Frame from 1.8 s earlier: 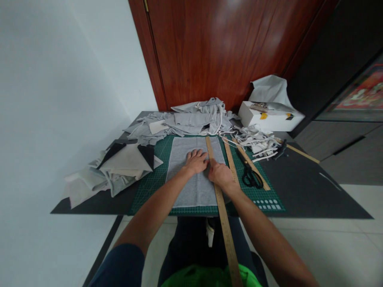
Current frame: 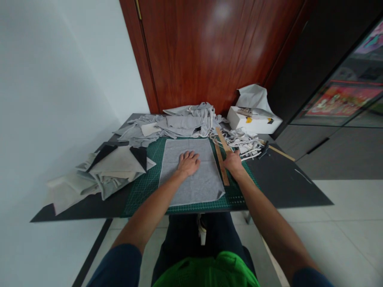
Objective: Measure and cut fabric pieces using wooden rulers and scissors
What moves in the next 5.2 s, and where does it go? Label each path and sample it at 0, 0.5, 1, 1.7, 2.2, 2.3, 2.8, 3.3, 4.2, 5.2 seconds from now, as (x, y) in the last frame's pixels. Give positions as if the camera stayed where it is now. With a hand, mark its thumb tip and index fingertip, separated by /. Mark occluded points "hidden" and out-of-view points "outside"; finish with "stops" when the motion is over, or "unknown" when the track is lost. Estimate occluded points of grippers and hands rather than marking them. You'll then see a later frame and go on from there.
long wooden ruler: (236, 166) (239, 158) (256, 179) stops
small gray fabric piece: (191, 172) (191, 172) (191, 171) (193, 171) (195, 163) (196, 163) (195, 163) (197, 164) (188, 156) (189, 158)
left hand: (199, 160)/(199, 156) (185, 163)/(188, 164) (176, 164)/(179, 164) (177, 163)/(178, 164) (177, 148)/(177, 148) (178, 147)/(177, 145) (173, 154)/(178, 152) (197, 161)/(193, 161) (184, 135)/(182, 139) (177, 147)/(173, 143)
right hand: (225, 162)/(226, 157) (234, 158)/(238, 155) (207, 164)/(205, 163) (213, 158)/(209, 157) (220, 146)/(220, 148) (221, 144)/(222, 146) (213, 150)/(212, 150) (209, 148)/(208, 147) (203, 153)/(198, 155) (206, 149)/(206, 145)

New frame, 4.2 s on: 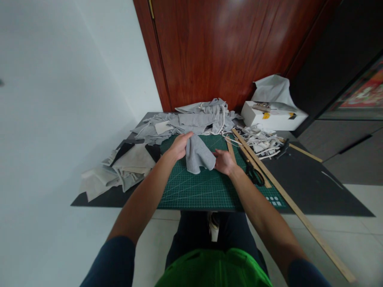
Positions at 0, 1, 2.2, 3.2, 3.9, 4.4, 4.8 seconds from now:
small gray fabric piece: (199, 154) (201, 154) (203, 166) (228, 159) (308, 162) (298, 160) (304, 168)
left hand: (195, 132)/(193, 136) (188, 144)/(184, 140) (193, 163)/(193, 154) (228, 161)/(229, 151) (306, 168)/(311, 150) (305, 166)/(304, 156) (265, 154)/(266, 141)
right hand: (214, 150)/(209, 152) (217, 147)/(218, 142) (213, 160)/(214, 154) (238, 157)/(234, 149) (322, 171)/(320, 158) (309, 169)/(303, 164) (281, 157)/(277, 151)

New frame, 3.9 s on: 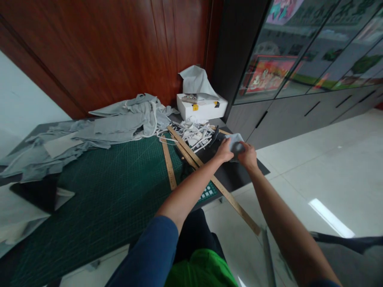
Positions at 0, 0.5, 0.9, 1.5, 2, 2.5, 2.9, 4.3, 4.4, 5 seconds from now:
large gray fabric piece: (117, 128) (117, 128) (117, 128) (117, 128) (115, 133) (119, 134) (110, 135) (110, 162) (111, 164) (117, 167)
left hand: (231, 154)/(232, 137) (230, 153)/(229, 143) (197, 152)/(195, 138) (117, 162)/(116, 156) (101, 139)/(100, 135) (106, 147)/(108, 142) (116, 138)/(122, 134) (100, 177)/(106, 174) (96, 176)/(104, 178) (102, 181)/(106, 183)
right hand: (241, 153)/(239, 143) (234, 153)/(231, 149) (212, 150)/(209, 145) (141, 157)/(137, 154) (128, 156)/(126, 152) (128, 157)/(125, 154) (128, 157)/(125, 154) (150, 172)/(149, 156) (157, 172)/(154, 158) (173, 165)/(176, 159)

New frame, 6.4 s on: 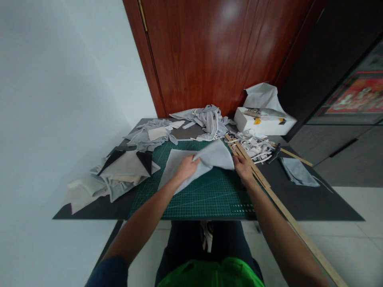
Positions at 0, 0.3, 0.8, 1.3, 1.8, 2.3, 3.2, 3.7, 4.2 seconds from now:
large gray fabric piece: (197, 163) (193, 155) (190, 169) (196, 174) (191, 179) (193, 179) (194, 178) (200, 177) (207, 178)
left hand: (199, 160)/(200, 163) (188, 139)/(189, 142) (176, 136)/(180, 139) (175, 162)/(176, 156) (178, 155)/(178, 150) (199, 160)/(198, 163) (192, 160)/(192, 162) (165, 154)/(165, 157) (177, 162)/(176, 165)
right hand: (235, 157)/(232, 158) (224, 158)/(225, 154) (216, 151)/(213, 152) (213, 155)/(213, 158) (206, 159)/(212, 164) (197, 163)/(199, 167) (209, 162)/(207, 162) (227, 152)/(225, 150) (229, 151)/(227, 148)

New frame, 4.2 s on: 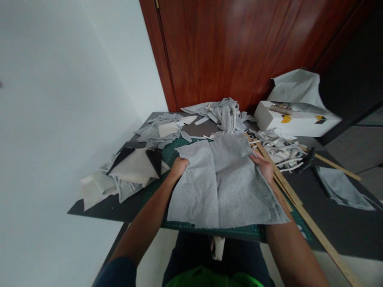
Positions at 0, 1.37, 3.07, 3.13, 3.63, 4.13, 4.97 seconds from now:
large gray fabric piece: (221, 183) (219, 184) (227, 186) (227, 186) (212, 188) (203, 186) (202, 188)
left hand: (188, 162)/(187, 166) (198, 172)/(199, 162) (182, 169)/(183, 159) (181, 169)/(182, 159) (209, 150)/(210, 162) (206, 160)/(207, 159) (205, 156)/(205, 152)
right hand: (250, 155)/(247, 150) (242, 159)/(237, 153) (286, 168)/(283, 167) (286, 169)/(283, 168) (235, 166)/(227, 158) (240, 146)/(238, 147) (237, 146)/(238, 145)

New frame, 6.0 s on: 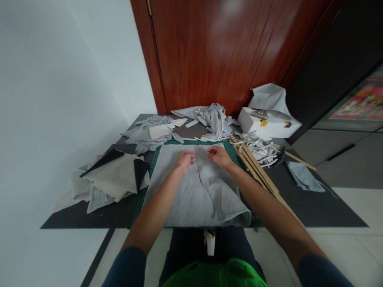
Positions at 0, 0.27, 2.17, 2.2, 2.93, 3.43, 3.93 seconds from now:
long wooden ruler: (273, 191) (249, 159) (195, 192) (194, 191) (188, 167) (184, 178) (199, 196)
short wooden ruler: (260, 168) (248, 152) (221, 163) (220, 163) (211, 157) (201, 152) (195, 156)
left hand: (194, 155)/(195, 153) (189, 157)/(192, 153) (211, 178)/(215, 168) (208, 179)/(212, 169) (189, 173)/(193, 166) (195, 167)/(196, 164) (199, 165)/(195, 165)
right hand: (208, 154)/(207, 153) (244, 162)/(244, 159) (240, 144)/(242, 143) (239, 145)/(241, 143) (249, 144)/(251, 144) (241, 160)/(244, 159) (242, 162)/(243, 159)

